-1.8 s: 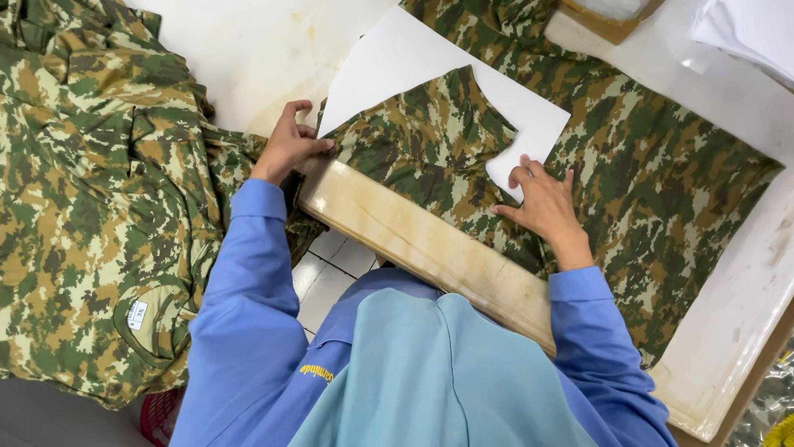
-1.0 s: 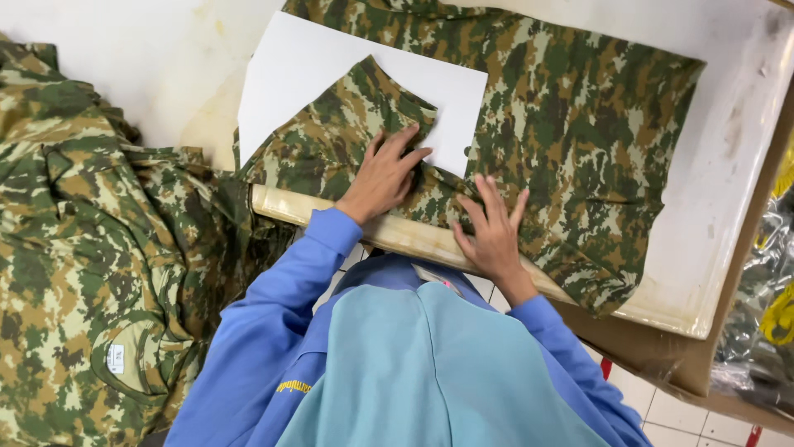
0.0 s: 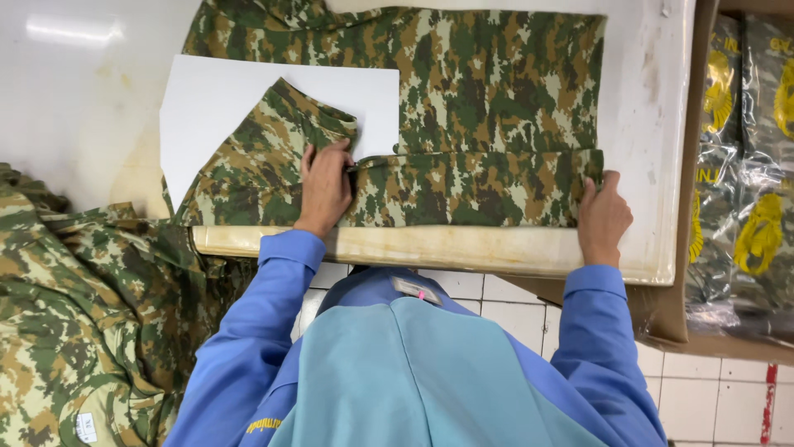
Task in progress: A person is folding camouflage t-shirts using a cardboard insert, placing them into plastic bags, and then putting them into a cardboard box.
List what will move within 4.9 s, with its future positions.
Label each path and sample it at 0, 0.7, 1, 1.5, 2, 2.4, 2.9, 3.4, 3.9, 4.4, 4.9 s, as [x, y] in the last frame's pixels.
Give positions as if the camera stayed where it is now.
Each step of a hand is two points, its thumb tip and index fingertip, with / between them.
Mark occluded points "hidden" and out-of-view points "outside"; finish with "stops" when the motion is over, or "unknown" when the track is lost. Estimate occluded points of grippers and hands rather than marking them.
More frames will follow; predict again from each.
camouflage t-shirt: [416, 130] [419, 127] [410, 121] [406, 149] [412, 153] [411, 145] [402, 157] [405, 153] [391, 157] [384, 145] [387, 151]
left hand: [341, 180]/[351, 173] [292, 24]/outside outside [292, 211]/[295, 185] [356, 127]/[367, 120] [393, 164]/[395, 129] [404, 167]/[412, 135] [255, 195]/[256, 173] [267, 173]/[271, 165] [232, 74]/[233, 69] [261, 174]/[249, 155]
right hand: [592, 187]/[603, 187] [605, 70]/[599, 33] [588, 53]/[570, 22] [609, 118]/[605, 110] [614, 133]/[606, 131] [607, 133]/[601, 115] [562, 126]/[573, 97] [354, 163]/[343, 148] [283, 189]/[284, 186] [275, 180]/[276, 180] [279, 177]/[270, 161]

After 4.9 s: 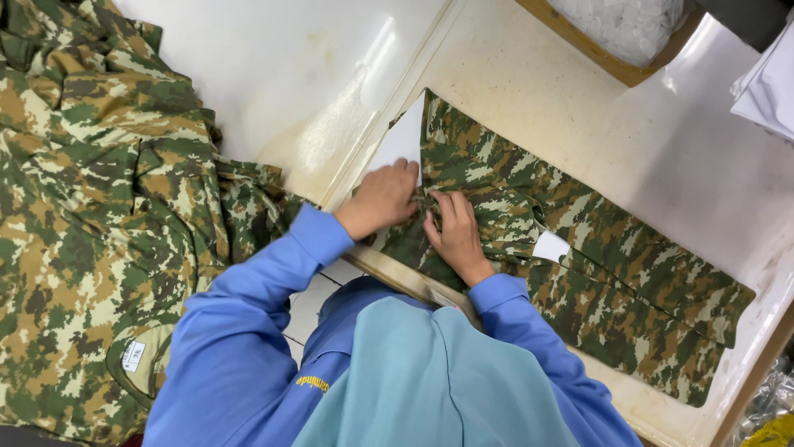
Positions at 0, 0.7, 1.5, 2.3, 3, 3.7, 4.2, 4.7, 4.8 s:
camouflage t-shirt: [552, 252] [553, 257] [566, 241] [546, 218] [535, 250] [542, 244] [554, 248] [546, 241] [537, 240]
clear plastic bag with yellow emblem: hidden hidden hidden outside [493, 6] [430, 41] hidden hidden hidden
left hand: [415, 204]/[411, 180] [420, 189]/[419, 197] [423, 191]/[420, 192] [425, 187]/[424, 186] [417, 196]/[414, 190] [414, 195]/[413, 191] [409, 192]/[414, 180] [528, 266]/[571, 234] [526, 266]/[557, 238]
right hand: [432, 217]/[433, 199] [434, 213]/[426, 203] [497, 222]/[477, 215] [583, 2]/outside [412, 178]/[400, 179] [427, 170]/[414, 189] [422, 185]/[411, 179] [658, 307]/[679, 290] [690, 325]/[711, 319]

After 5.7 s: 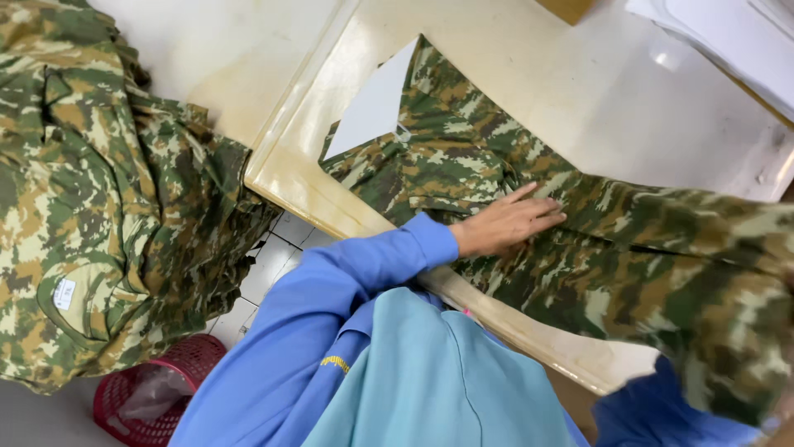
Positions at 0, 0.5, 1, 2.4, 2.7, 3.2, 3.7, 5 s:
camouflage t-shirt: [546, 217] [403, 150] [426, 167] [525, 71] [462, 142] [453, 155] [455, 150] [449, 154]
white cardboard insert: [375, 106] [336, 81] [459, 66] [484, 187] [401, 239] hidden hidden hidden
left hand: [514, 232]/[556, 221] [379, 182]/[373, 188] [394, 142]/[375, 130] [352, 90]/[331, 84] [351, 202]/[348, 206] [414, 264]/[430, 250] [411, 257]/[431, 258] [342, 183]/[356, 175]
right hand: [775, 259]/[744, 246] [426, 55]/[428, 47] [509, 129]/[509, 149] [614, 225]/[630, 237] [481, 266]/[480, 265] [513, 125]/[521, 98] [506, 61]/[507, 68] outside

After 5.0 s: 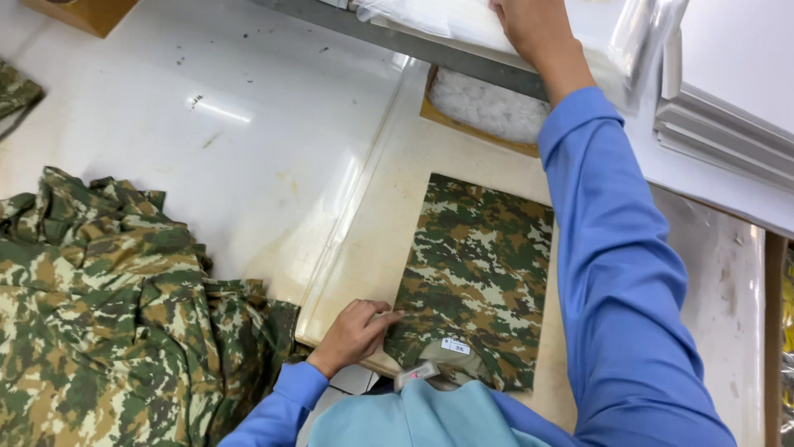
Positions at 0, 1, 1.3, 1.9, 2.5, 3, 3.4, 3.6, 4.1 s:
clear plastic bag with yellow emblem: hidden hidden outside [638, 418] [579, 364] [558, 402] [574, 352] [582, 327] [503, 268]
left hand: [388, 329]/[400, 320] [487, 28]/outside [484, 13]/outside [564, 379]/[609, 346] [609, 348]/[571, 326] [563, 316]/[585, 316] unknown
right hand: [503, 10]/[515, 14] outside outside [701, 370]/[683, 355] [557, 356]/[589, 318] [622, 356]/[664, 291] unknown

